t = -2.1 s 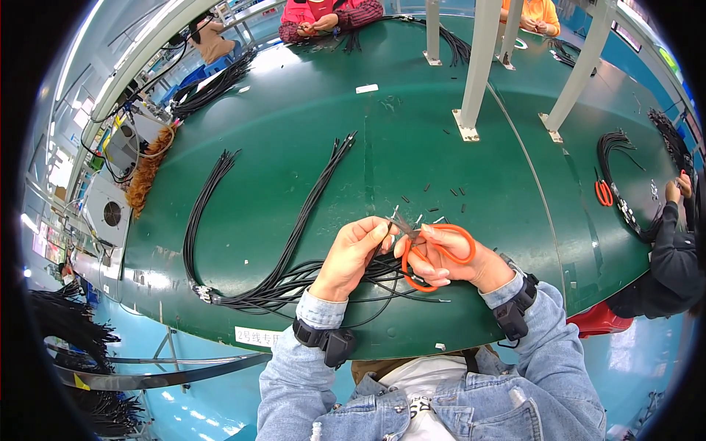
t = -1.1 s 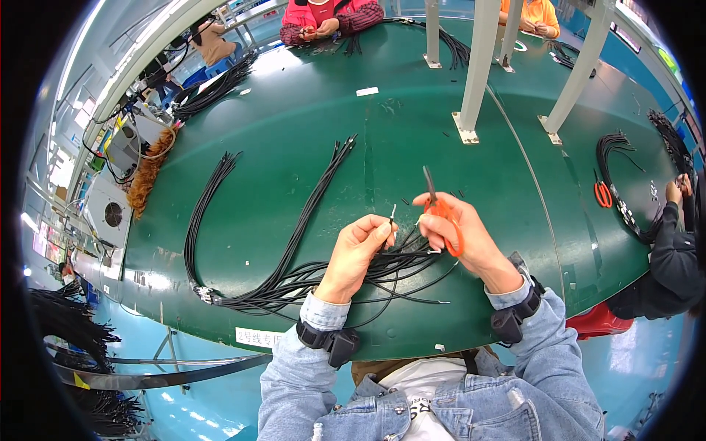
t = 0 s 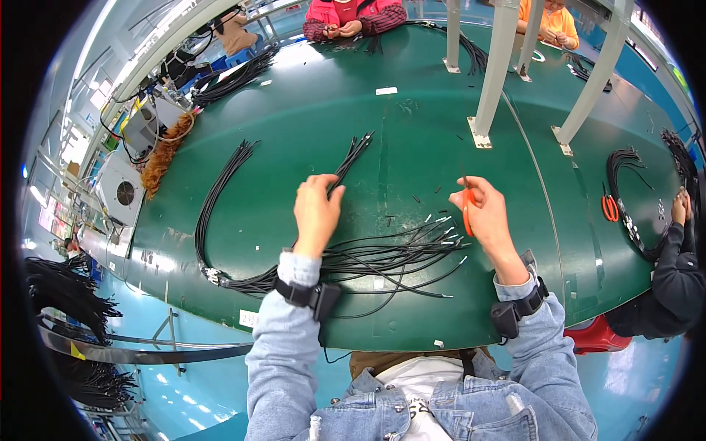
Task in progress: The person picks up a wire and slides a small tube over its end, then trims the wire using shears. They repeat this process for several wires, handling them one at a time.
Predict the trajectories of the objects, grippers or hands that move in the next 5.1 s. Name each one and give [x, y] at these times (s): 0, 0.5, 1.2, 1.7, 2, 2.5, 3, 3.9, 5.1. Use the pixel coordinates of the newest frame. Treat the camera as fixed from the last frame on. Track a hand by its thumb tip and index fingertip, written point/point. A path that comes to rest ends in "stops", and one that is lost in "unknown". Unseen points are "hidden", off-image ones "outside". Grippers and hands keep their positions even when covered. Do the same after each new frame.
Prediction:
orange-handled shears: [467, 205] [462, 206] [460, 206] [448, 220] [486, 198] [441, 222] [438, 224] [433, 229] [434, 229]
black wire: hidden [333, 178] [411, 185] [423, 224] [410, 224] [414, 224] [414, 226] [410, 224] [405, 225]
left hand: [343, 190]/[335, 180] [333, 179]/[325, 175] [406, 190]/[406, 186] [420, 229]/[421, 229] [410, 228]/[411, 229] [412, 228]/[413, 229] [415, 231]/[416, 232] [410, 226]/[409, 224] [401, 223]/[401, 224]
right hand: [451, 198]/[458, 185] [448, 198]/[453, 183] [445, 200]/[448, 184] [429, 216]/[434, 196] [468, 188]/[473, 174] [429, 216]/[434, 197] unknown

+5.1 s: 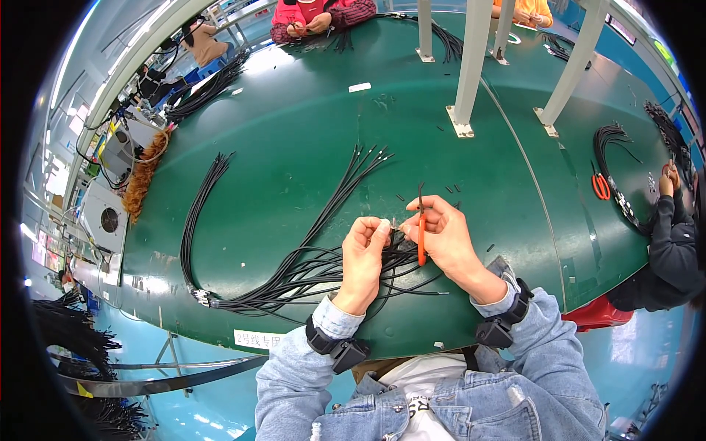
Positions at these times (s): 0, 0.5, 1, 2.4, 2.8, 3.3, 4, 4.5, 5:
orange-handled shears: [421, 228] [421, 228] [423, 227] [419, 229] [422, 228] [431, 221] [430, 243] [420, 244] [420, 242]
black wire: [390, 227] [396, 226] [392, 228] [397, 226] [395, 227] [399, 225] [377, 212] [393, 223] [393, 223]
left hand: [386, 225]/[386, 227] [394, 226]/[394, 226] [386, 225]/[387, 229] [394, 229]/[395, 227] [390, 227]/[391, 229] [395, 232]/[395, 225] [379, 221]/[377, 214] [388, 230]/[387, 222] [390, 232]/[389, 223]
right hand: [405, 228]/[410, 208] [403, 229]/[408, 208] [406, 226]/[411, 206] [401, 232]/[405, 211] [405, 228]/[410, 206] [414, 218]/[416, 199] [417, 239]/[399, 245] [402, 238]/[391, 250] [403, 235]/[411, 259]

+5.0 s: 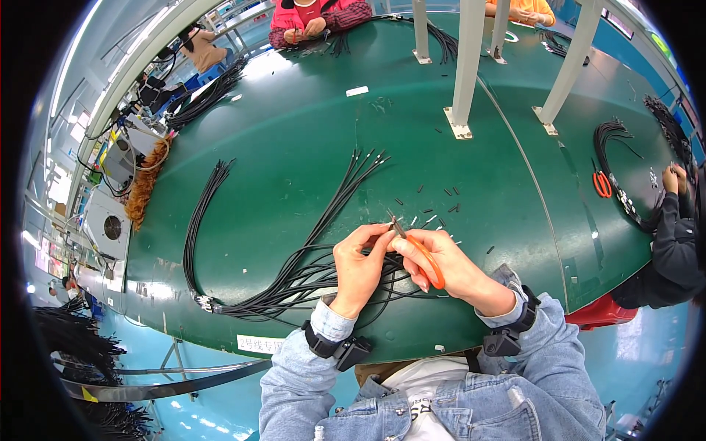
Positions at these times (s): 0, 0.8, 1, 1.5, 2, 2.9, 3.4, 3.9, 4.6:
orange-handled shears: [418, 247] [415, 248] [414, 245] [415, 249] [422, 245] [425, 227] [425, 229] [425, 227] [417, 247]
right hand: [400, 240]/[409, 263] [400, 246]/[392, 262] [401, 242]/[391, 257] [397, 243]/[402, 264] [401, 246]/[402, 252] [404, 227]/[408, 201] [403, 229]/[407, 206] [405, 227]/[407, 201] [419, 230]/[394, 252]

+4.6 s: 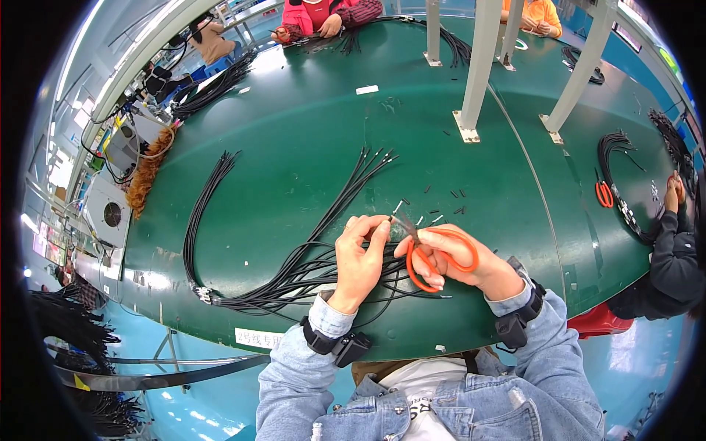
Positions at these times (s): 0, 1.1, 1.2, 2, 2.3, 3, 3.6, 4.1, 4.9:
orange-handled shears: [425, 246] [423, 243] [423, 244] [442, 221] [429, 246] [423, 234] [423, 230] [422, 241] [422, 245]
right hand: [428, 229]/[402, 250] [420, 232]/[396, 250] [419, 233]/[396, 250] [429, 216]/[418, 210] [415, 247]/[408, 237] [422, 242]/[416, 215] [422, 237]/[417, 214] [409, 243]/[410, 218] [424, 225]/[398, 251]

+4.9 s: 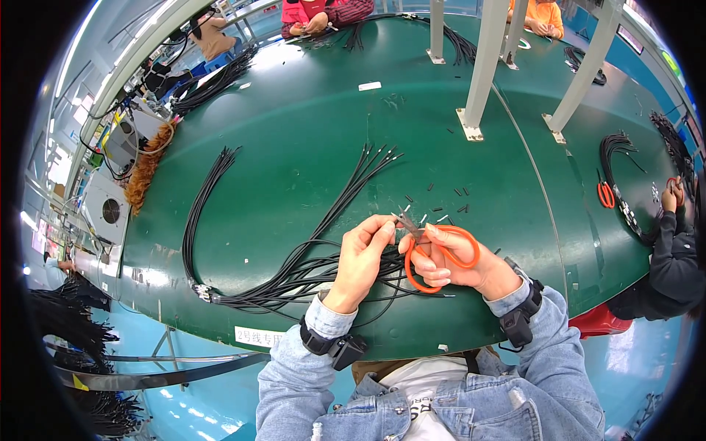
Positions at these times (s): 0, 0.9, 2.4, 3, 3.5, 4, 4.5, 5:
orange-handled shears: [426, 244] [431, 244] [458, 197] [458, 199] [457, 200] [451, 205] [470, 191] [437, 223]
black wire: hidden hidden [348, 183] [337, 169] [419, 204] [415, 223] [406, 222] [410, 227]
left hand: [391, 227]/[399, 223] [394, 226]/[399, 222] [348, 188]/[341, 180] [337, 174]/[334, 173] [417, 209]/[415, 201] [413, 225]/[413, 227] [404, 227]/[407, 229] [408, 231]/[411, 232]
right hand: [429, 223]/[401, 249] [414, 249]/[404, 242] [442, 192]/[448, 177] [445, 190]/[447, 175] [441, 196]/[443, 178] [442, 200]/[447, 184] [455, 191]/[462, 172] [418, 223]/[422, 200]

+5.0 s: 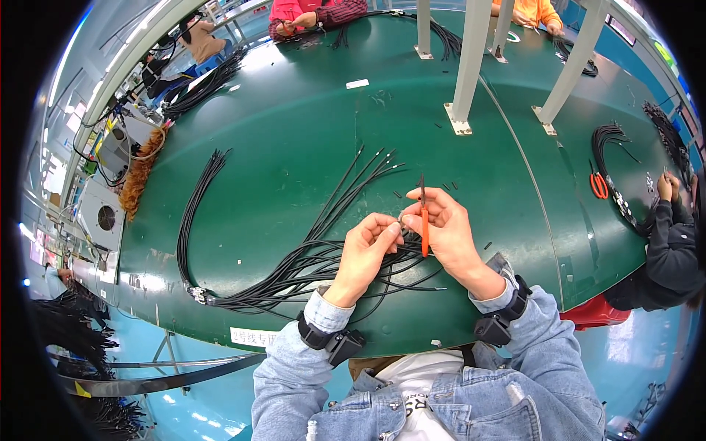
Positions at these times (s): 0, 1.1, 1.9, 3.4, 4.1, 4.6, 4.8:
black wire: [398, 223] [396, 223] [394, 223] [383, 220] [394, 221] stops
left hand: [396, 227]/[399, 228] [398, 228]/[394, 221] [392, 226]/[388, 221] [380, 221]/[378, 222] [393, 224]/[389, 222] stops

